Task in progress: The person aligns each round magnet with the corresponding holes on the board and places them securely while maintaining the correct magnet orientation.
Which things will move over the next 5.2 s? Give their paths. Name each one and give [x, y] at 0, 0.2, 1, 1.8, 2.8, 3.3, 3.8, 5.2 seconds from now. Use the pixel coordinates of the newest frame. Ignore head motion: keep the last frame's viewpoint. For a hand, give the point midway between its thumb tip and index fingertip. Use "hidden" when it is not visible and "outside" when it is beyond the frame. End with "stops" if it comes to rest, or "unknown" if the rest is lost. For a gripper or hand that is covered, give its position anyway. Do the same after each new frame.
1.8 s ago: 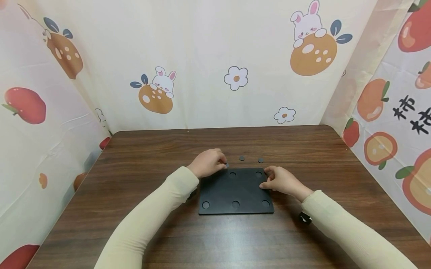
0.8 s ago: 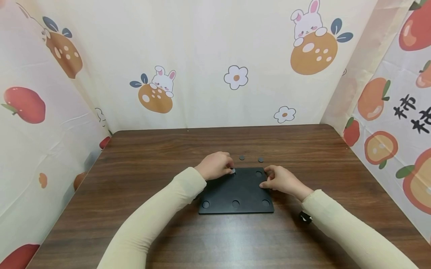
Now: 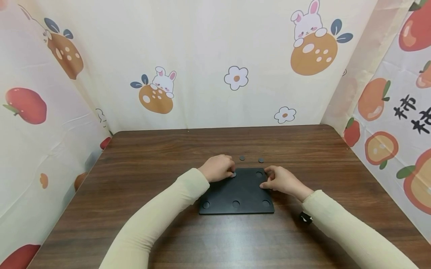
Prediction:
left hand: [234, 176] [234, 176] [234, 177] [235, 177] [235, 177] [235, 175] [229, 164] [220, 157]

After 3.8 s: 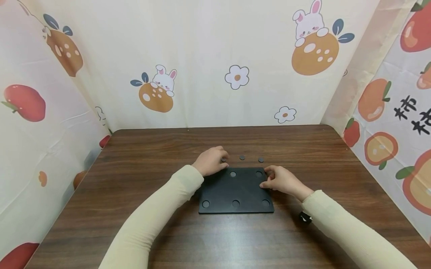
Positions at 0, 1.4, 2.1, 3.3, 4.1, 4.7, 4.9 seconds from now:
left hand: [229, 163] [220, 156] [223, 160] [224, 161] [225, 162] [223, 164] [223, 165]

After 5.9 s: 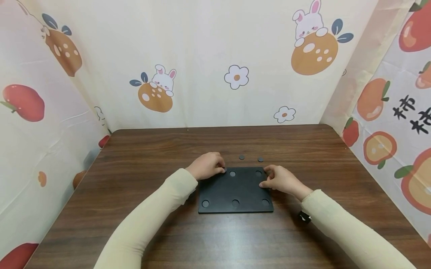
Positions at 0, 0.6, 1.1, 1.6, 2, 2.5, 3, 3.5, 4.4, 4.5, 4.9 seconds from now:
round gray magnet: [225, 170] [227, 175] [230, 180] [231, 185] [233, 189] [235, 195] [237, 201] [237, 203] stops
left hand: [225, 171] [228, 177] [230, 182] [232, 188] [233, 193] [235, 197] [237, 203] [238, 206] stops

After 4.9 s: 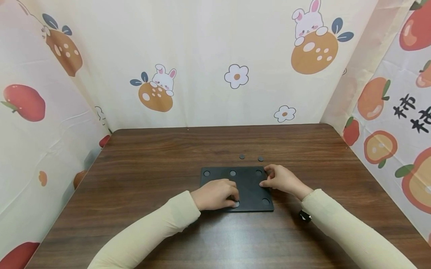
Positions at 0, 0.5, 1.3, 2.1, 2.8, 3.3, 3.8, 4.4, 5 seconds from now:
left hand: [238, 206] [237, 207] [236, 206] [238, 205] [237, 206] [237, 206] [237, 206] [238, 206] [234, 195]

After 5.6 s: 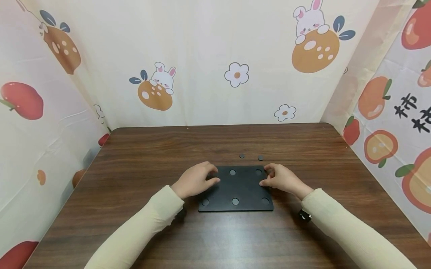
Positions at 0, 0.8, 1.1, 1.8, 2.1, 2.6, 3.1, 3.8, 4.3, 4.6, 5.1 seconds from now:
left hand: [218, 178] [200, 176] [199, 180] [203, 182] [203, 182] [203, 184] stops
right hand: [263, 176] [263, 176] [263, 176] [263, 176] [262, 176] [263, 176] [263, 175] [263, 172] [264, 162] [263, 155] [256, 150]

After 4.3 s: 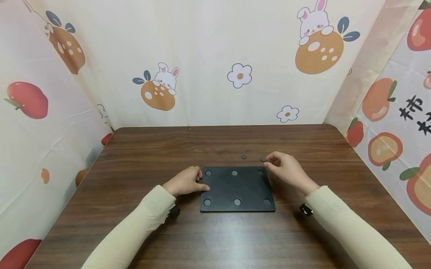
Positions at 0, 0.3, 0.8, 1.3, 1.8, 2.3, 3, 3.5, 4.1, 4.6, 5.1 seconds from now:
right hand: [266, 164] [265, 156] [258, 151] [251, 151] [246, 153] [245, 157] [245, 158] [245, 158] [245, 159] stops

